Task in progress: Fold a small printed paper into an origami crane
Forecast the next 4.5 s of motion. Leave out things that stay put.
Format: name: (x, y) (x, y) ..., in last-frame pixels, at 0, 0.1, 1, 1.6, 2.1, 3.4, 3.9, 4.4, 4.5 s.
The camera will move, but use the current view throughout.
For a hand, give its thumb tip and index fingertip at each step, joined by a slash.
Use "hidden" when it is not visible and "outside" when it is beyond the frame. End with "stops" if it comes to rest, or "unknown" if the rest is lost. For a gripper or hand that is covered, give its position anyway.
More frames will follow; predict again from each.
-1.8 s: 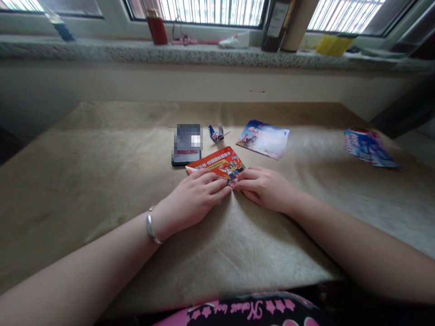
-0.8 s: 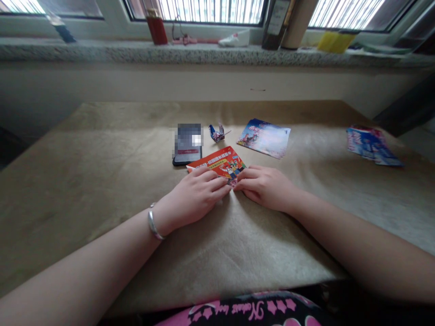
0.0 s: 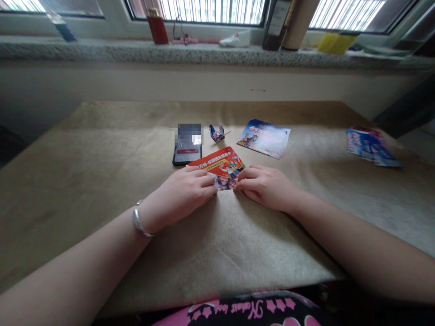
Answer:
orange and blue printed paper: (222, 169) (222, 169) (223, 171) (223, 171) (224, 172) (235, 175) (236, 176) (239, 181) (238, 181)
left hand: (213, 193)/(213, 195) (213, 193)/(212, 195) (205, 196)/(206, 200) (202, 197)/(203, 199) (204, 196)/(201, 198) (217, 211)/(234, 192) (216, 210)/(230, 198) (212, 197)/(223, 189) (211, 194)/(221, 186)
right hand: (244, 188)/(236, 192) (243, 188)/(236, 192) (246, 189)/(238, 193) (247, 189)/(238, 193) (261, 185)/(254, 192) (253, 176)/(245, 157) (254, 177)/(247, 157) (261, 168)/(257, 169) (259, 171)/(254, 172)

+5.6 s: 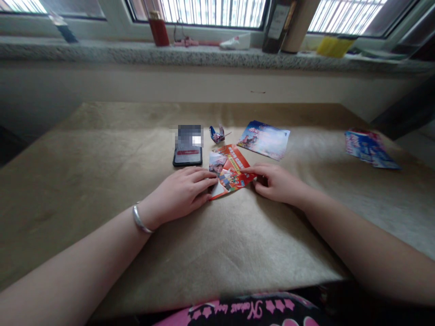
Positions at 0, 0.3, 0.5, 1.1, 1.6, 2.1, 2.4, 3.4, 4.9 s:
orange and blue printed paper: (229, 171) (230, 172) (234, 176) (240, 176) (240, 175) (239, 174) (239, 174) (239, 174) (244, 171)
left hand: (211, 194)/(221, 182) (211, 198)/(223, 183) (211, 198)/(225, 185) (212, 196)/(225, 197) (214, 202)/(232, 190) (216, 204)/(230, 191) (216, 204)/(228, 191) (218, 209)/(232, 190) (219, 199)/(225, 193)
right hand: (254, 183)/(239, 174) (250, 184)/(245, 184) (253, 188)/(251, 191) (254, 186)/(254, 189) (248, 179)/(248, 181) (246, 175)/(247, 177) (245, 175)/(248, 176) (241, 180)/(241, 180) (232, 183)/(236, 182)

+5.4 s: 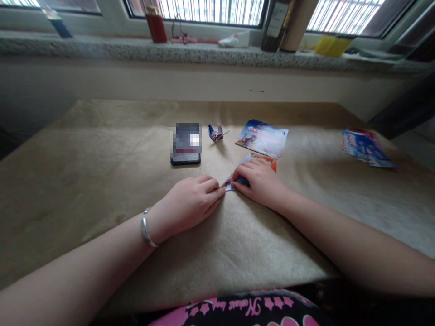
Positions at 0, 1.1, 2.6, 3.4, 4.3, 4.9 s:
orange and blue printed paper: (245, 172) (255, 167) (255, 165) (249, 164) (249, 164) (238, 169)
left hand: (222, 199)/(225, 194) (213, 198)/(220, 197) (218, 201)/(229, 194) stops
right hand: (232, 184)/(235, 182) (235, 193)/(229, 195) (233, 192)/(227, 194) (237, 191)/(232, 194) stops

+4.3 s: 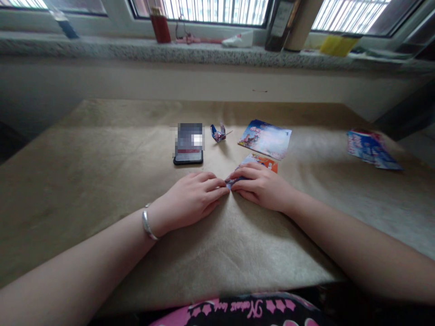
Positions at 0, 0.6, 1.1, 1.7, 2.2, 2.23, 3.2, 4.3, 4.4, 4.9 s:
orange and blue printed paper: (251, 163) (241, 168) (239, 170) (238, 165) (238, 165) (238, 165) (238, 167) (239, 170) stops
left hand: (221, 200)/(231, 192) (220, 202)/(232, 191) (220, 202)/(232, 191) (221, 205)/(234, 189) (220, 205)/(235, 190) (220, 205)/(235, 190) (220, 204)/(224, 203) stops
right hand: (237, 190)/(232, 192) (237, 189)/(233, 191) (241, 188)/(237, 190) (240, 187)/(235, 190) (242, 186)/(235, 189) (242, 186)/(235, 188) (244, 186)/(236, 190) (256, 178)/(250, 183) (256, 178)/(251, 183) (262, 176)/(257, 180)

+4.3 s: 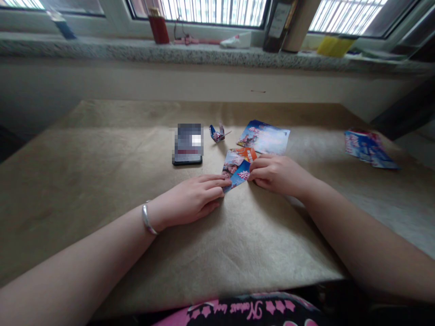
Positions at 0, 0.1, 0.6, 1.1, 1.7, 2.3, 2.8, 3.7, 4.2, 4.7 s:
left hand: (218, 202)/(222, 201) (218, 202)/(223, 201) (217, 203)/(222, 202) (217, 203)/(222, 202) (218, 201)/(224, 198) (220, 198)/(227, 196) (215, 202)/(218, 204) (215, 194)/(226, 193) (215, 205)/(228, 178) (215, 199)/(229, 181)
right hand: (255, 177)/(249, 182) (256, 177)/(250, 181) (261, 174)/(256, 179) (269, 170)/(263, 176) (258, 177)/(251, 178) (246, 188)/(237, 189) (259, 180)/(254, 185) (260, 171)/(256, 168) (248, 180)/(242, 165) (255, 171)/(252, 182)

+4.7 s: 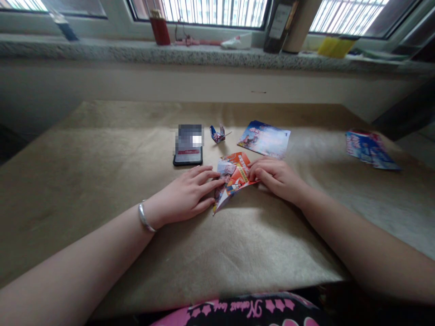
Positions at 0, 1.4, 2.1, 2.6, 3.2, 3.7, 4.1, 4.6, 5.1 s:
orange and blue printed paper: (235, 176) (229, 176) (228, 173) (229, 169) (230, 167) (229, 168) (228, 169) (227, 167) (228, 176)
left hand: (215, 199)/(229, 181) (212, 192)/(216, 187) (212, 191)/(220, 181) (207, 186)/(212, 179) (206, 179)/(202, 181) (202, 176)/(204, 174) (202, 177)/(204, 176) (204, 178)/(208, 168) (213, 193)/(221, 192)
right hand: (254, 172)/(251, 182) (247, 193)/(245, 189) (252, 184)/(249, 187) (255, 184)/(252, 188) (255, 177)/(255, 178) (250, 175)/(247, 170) (250, 176)/(246, 168) (253, 176)/(251, 175) (251, 186)/(249, 191)

